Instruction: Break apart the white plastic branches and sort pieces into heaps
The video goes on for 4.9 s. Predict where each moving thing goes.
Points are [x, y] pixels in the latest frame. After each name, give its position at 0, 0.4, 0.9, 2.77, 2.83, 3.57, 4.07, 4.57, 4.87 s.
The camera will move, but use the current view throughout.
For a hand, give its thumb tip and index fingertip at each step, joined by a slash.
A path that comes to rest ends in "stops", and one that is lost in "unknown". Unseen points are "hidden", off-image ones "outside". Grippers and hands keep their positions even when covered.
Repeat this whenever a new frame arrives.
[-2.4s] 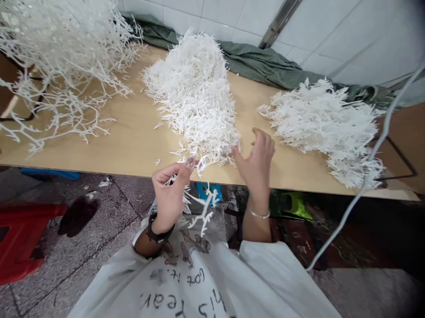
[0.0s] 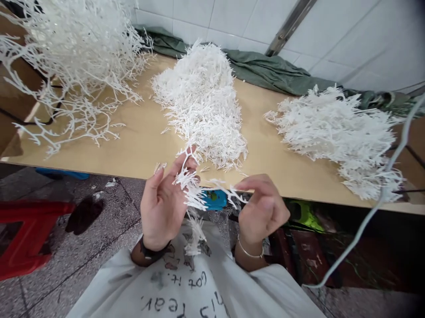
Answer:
white plastic branch: [194, 193] [198, 184] [209, 207] hidden [178, 207] [190, 206] [176, 191] [170, 187] [167, 178]
small white plastic sprig: hidden hidden [232, 189] hidden [283, 129] hidden hidden hidden hidden
small white plastic piece: hidden hidden hidden hidden hidden [261, 182] [239, 138] hidden hidden
left hand: [159, 165]/[191, 155] [193, 190]/[204, 168] [207, 206]/[201, 219] unknown
right hand: [251, 194]/[238, 180] [195, 195]/[199, 199] [239, 184]/[229, 197] [342, 135]/[332, 146] [275, 132]/[281, 132] [228, 186]/[234, 202] [233, 145]/[234, 148] unknown

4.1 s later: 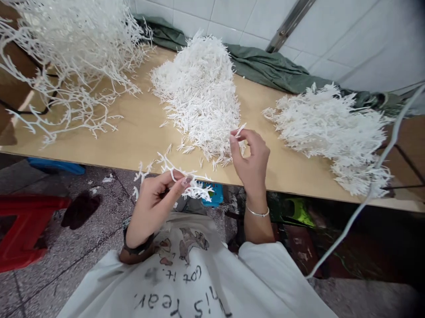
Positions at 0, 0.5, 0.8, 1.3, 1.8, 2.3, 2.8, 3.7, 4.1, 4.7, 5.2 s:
white plastic branch: [178, 179] [172, 175] [170, 166] [172, 187] [168, 184] [184, 193] [171, 191] [167, 197] [156, 193] [152, 200] [166, 222]
left hand: [188, 183]/[187, 192] [178, 173]/[188, 172] [167, 172]/[172, 151] [172, 182]/[171, 211] [183, 186]/[174, 200] [184, 200]/[172, 217] [171, 188]/[165, 212] [153, 179]/[155, 207] [139, 169]/[161, 188] [48, 172]/[140, 139] [121, 192]/[149, 184]

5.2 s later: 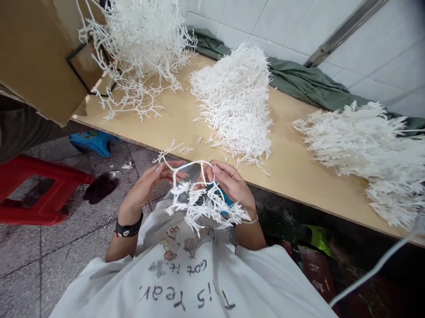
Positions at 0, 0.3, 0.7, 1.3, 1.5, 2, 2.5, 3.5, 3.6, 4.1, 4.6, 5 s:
white plastic branch: [196, 194] [167, 189] [152, 180] [170, 196] [167, 186] [149, 190] [171, 164] [216, 186] [217, 181] [211, 161] [226, 189] [227, 178]
right hand: [213, 167]/[211, 180] [179, 167]/[182, 175] [158, 183]/[158, 184] [160, 210]/[157, 217] [181, 192]/[181, 196] [195, 163]/[194, 157] [199, 170]/[187, 177] [346, 138]/[294, 160] [318, 120]/[300, 127] [213, 158]/[222, 171] [275, 142]/[263, 173] [254, 128]/[254, 127]

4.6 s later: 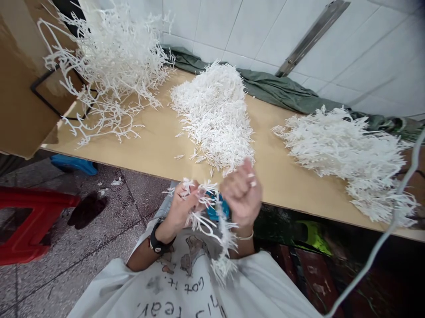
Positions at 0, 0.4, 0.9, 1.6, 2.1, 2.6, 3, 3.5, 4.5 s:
white plastic branch: [207, 217] [208, 204] [210, 228] [197, 209] [186, 214] [160, 198] [153, 202] [152, 197] [149, 186]
left hand: [204, 188]/[196, 203] [201, 182]/[198, 201] [199, 191]/[190, 217] [188, 177]/[187, 202] [168, 174]/[168, 199] [142, 164]/[147, 188] [132, 166]/[136, 190] unknown
right hand: [249, 166]/[243, 195] [230, 149]/[230, 146] [278, 156]/[262, 175] [188, 185]/[195, 195] [255, 136]/[259, 127] [189, 218]/[191, 214] [188, 220]/[188, 217] [195, 223]/[194, 227] [169, 195]/[169, 196]

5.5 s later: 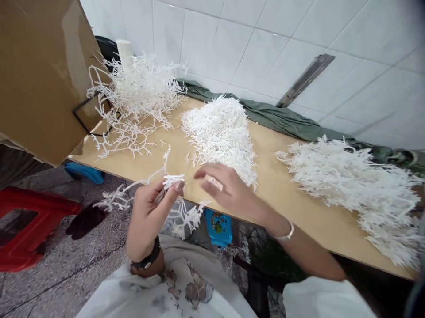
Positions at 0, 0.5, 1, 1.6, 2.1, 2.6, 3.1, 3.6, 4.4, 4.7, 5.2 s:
white plastic branch: [166, 194] [165, 225] [131, 215] [137, 213] [132, 204] [145, 184] [175, 193] [166, 203] [179, 243] [176, 213] [179, 214]
left hand: [178, 184]/[175, 201] [159, 204]/[158, 222] [118, 196]/[122, 215] [132, 196]/[133, 215] [127, 188]/[133, 201] [142, 165]/[150, 179] [183, 186]/[181, 200] [172, 194]/[171, 207] [187, 229]/[183, 255] [181, 204]/[188, 217] [173, 199]/[182, 185]
right hand: [195, 184]/[195, 182] [172, 192]/[179, 198] unknown

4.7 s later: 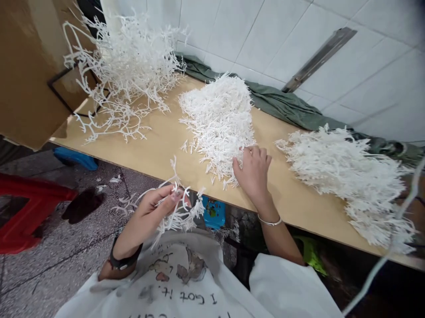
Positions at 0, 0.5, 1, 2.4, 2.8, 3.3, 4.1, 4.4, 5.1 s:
white plastic branch: [174, 203] [177, 203] [160, 209] [171, 234] [173, 229] [172, 206] [160, 199] [165, 195] [179, 203]
left hand: [179, 193]/[186, 207] [170, 189]/[180, 173] [159, 200]/[163, 182] [181, 205]/[178, 226] [173, 197]/[171, 219] [167, 185]/[184, 186] [155, 180]/[161, 166] [154, 177]/[169, 170] [196, 212]/[206, 209]
right hand: [235, 155]/[238, 154] [233, 147]/[237, 166] [170, 201]/[178, 210] [188, 199]/[200, 220] [297, 162]/[280, 185] [219, 151]/[228, 165] [232, 141]/[233, 137] [184, 199]/[186, 201] [209, 195]/[197, 212]

